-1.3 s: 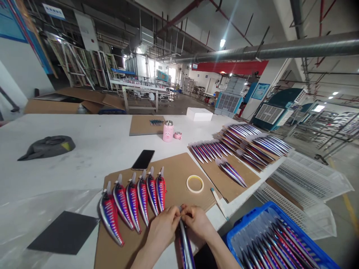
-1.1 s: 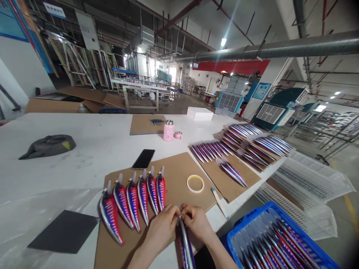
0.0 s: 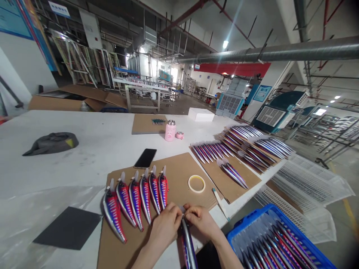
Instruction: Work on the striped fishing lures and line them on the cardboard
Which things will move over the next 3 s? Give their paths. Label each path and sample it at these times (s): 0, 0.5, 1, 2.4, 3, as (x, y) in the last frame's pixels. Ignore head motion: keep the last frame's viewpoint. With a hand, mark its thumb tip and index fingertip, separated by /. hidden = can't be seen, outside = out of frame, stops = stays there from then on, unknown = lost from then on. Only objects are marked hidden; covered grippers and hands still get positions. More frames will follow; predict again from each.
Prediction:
red and purple striped fishing lure: (188, 244) (189, 244) (191, 228) (171, 183) (171, 183)
roll of masking tape: (196, 184) (196, 184) (196, 184) (186, 203) (198, 202)
left hand: (178, 214)/(180, 220) (178, 213)/(180, 220) (175, 210)/(180, 212) (178, 205)/(179, 209) (179, 207)/(181, 208)
right hand: (187, 215)/(188, 222) (187, 216)/(183, 219) (191, 238)/(186, 214) (186, 215)/(182, 214) (194, 209)/(188, 211)

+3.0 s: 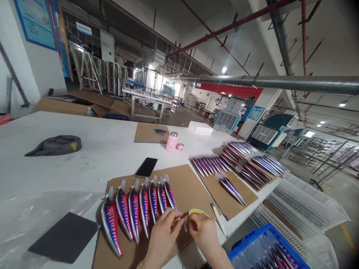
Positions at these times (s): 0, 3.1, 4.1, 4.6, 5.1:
red and purple striped fishing lure: (229, 190) outside outside stops
roll of masking tape: (198, 217) (206, 201) stops
left hand: (181, 219)/(182, 220) outside/(138, 259) outside outside outside
right hand: (194, 223)/(188, 225) outside outside outside outside

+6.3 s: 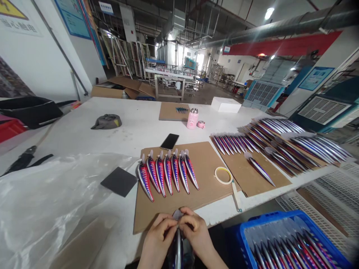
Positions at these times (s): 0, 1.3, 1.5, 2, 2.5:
right hand: (182, 226)/(177, 232) (181, 219)/(176, 226) (182, 219)/(177, 224) (185, 220)/(182, 225) (185, 223)/(182, 228)

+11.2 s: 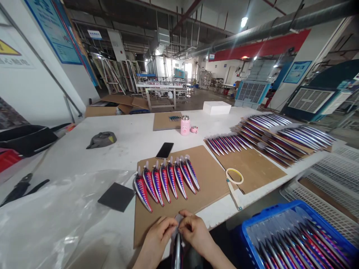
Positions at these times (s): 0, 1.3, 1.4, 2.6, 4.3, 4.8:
red and purple striped fishing lure: (178, 248) (178, 250) (178, 250) (179, 251) (194, 166) (196, 169)
right hand: (185, 230)/(177, 234) (184, 230)/(178, 235) (184, 230)/(178, 235) (186, 229)/(179, 232) (192, 162)/(192, 161) (234, 180)/(235, 182)

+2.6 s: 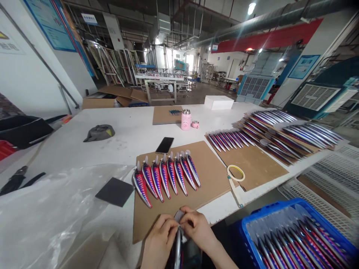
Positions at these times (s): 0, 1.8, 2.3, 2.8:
red and purple striped fishing lure: (178, 247) (195, 162) (197, 165) (197, 165)
roll of masking tape: (236, 173) (236, 173) (236, 172) (198, 203)
right hand: (186, 226)/(178, 229) (193, 158)/(193, 157) (236, 177)/(237, 180) (202, 220)/(197, 219)

